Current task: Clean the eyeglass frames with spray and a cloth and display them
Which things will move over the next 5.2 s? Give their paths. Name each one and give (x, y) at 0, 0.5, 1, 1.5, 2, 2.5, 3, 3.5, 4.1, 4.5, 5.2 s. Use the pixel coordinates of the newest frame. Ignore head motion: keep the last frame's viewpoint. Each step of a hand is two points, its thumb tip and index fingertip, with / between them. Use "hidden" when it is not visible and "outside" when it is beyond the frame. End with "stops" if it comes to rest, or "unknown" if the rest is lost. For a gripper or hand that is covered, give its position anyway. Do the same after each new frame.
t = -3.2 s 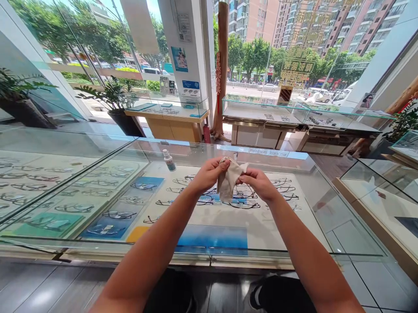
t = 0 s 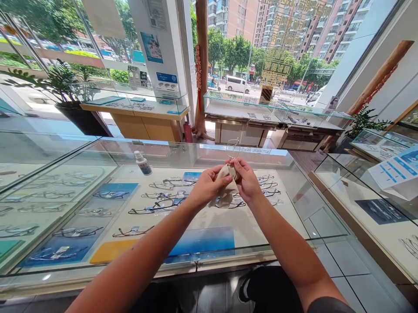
beige cleaning cloth: (225, 183) (223, 183) (221, 181) (221, 184) (222, 179) (223, 179) (219, 179) (223, 180) (220, 178) (221, 178) (141, 164)
thin metal eyeglasses with dark temple tips: (231, 162) (226, 163) (230, 162) (228, 163) (232, 164) (233, 161) (229, 161) (230, 161) (233, 159) (230, 160) (249, 156)
left hand: (236, 181)/(234, 172) (229, 168)/(229, 165) (233, 175)/(233, 169) (226, 166)/(230, 171) (235, 177)/(228, 170) (233, 174)/(232, 169) (230, 170)/(228, 166) (227, 164)/(230, 168) (225, 164)/(225, 171) (230, 172)/(227, 171) (105, 133)/(109, 129)
right hand: (234, 160)/(232, 164) (229, 164)/(225, 167) (231, 163)/(228, 164) (230, 165)/(227, 166) (232, 161)/(231, 162) (235, 159)/(235, 160) (228, 165)/(225, 165) (232, 162)/(230, 162) (235, 159)/(234, 161) (229, 163)/(228, 165) (255, 150)/(253, 153)

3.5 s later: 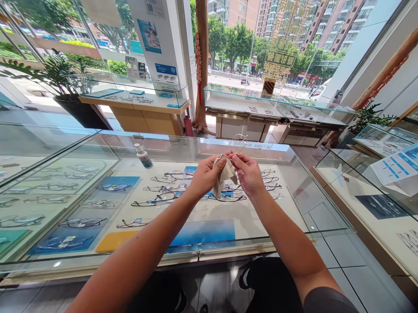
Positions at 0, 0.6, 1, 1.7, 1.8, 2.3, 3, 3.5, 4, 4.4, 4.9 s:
beige cleaning cloth: (224, 174) (221, 171) (222, 172) (141, 157) (89, 132) (108, 181) stops
thin metal eyeglasses with dark temple tips: (231, 155) (234, 153) (232, 153) (251, 150) (250, 150) (250, 152) (227, 160) (225, 159) (220, 152) stops
left hand: (228, 158)/(231, 162) (226, 158)/(226, 165) (231, 166)/(228, 165) (103, 124)/(108, 120) (98, 129)/(93, 124) (161, 137)/(113, 117) (230, 169)/(220, 148) (227, 167)/(215, 150) (213, 153)/(193, 140) (216, 153)/(197, 141) (215, 153)/(198, 139)
right hand: (233, 156)/(231, 155) (236, 153)/(235, 154) (230, 157)/(229, 158) (257, 144)/(255, 147) (257, 144)/(255, 147) (252, 149)/(250, 153) (237, 162)/(237, 169) (238, 164)/(235, 166) (234, 162)/(247, 151) (236, 158)/(246, 151) (236, 157)/(245, 149)

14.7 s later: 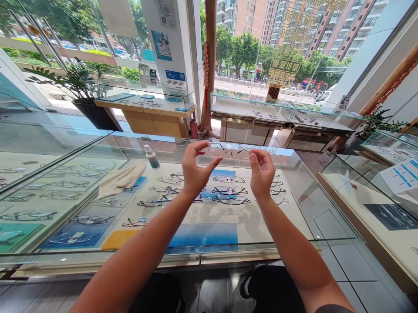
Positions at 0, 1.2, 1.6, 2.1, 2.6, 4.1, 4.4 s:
thin metal eyeglasses with dark temple tips: (229, 150) (229, 155) (228, 162) (228, 164) (231, 162) (209, 210) (211, 211)
left hand: (223, 157)/(209, 144) (225, 160)/(214, 143) (229, 166)/(223, 148) (230, 168)/(225, 148) (225, 162)/(224, 162) (200, 209)/(202, 214) (201, 209)/(202, 213)
right hand: (252, 155)/(251, 153) (248, 155)/(246, 152) (238, 161)/(235, 165) (235, 165)/(233, 168) (236, 161)/(234, 161) (266, 154)/(260, 161) (274, 153)/(266, 160)

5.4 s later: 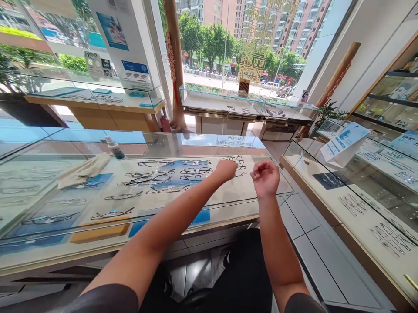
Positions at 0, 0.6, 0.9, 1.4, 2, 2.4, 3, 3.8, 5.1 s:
thin metal eyeglasses with a small tag: (238, 171) (200, 153) (176, 142) (178, 148) (177, 143) (184, 143) (187, 148) (182, 144) (174, 150)
left hand: (233, 175)/(233, 174) (203, 150)/(197, 155) (179, 141)/(175, 146) (179, 151)/(176, 153) (172, 148)/(172, 152) (176, 153)/(175, 156) (181, 156)/(178, 158) (169, 145)/(167, 149) (176, 152)/(173, 155)
right hand: (268, 159)/(260, 167) (230, 147)/(230, 154) (193, 152)/(200, 142) (176, 153)/(184, 152) (191, 144)/(192, 147) (199, 137)/(201, 137) (182, 148)/(186, 151) (195, 154)/(193, 144) (176, 158)/(175, 152)

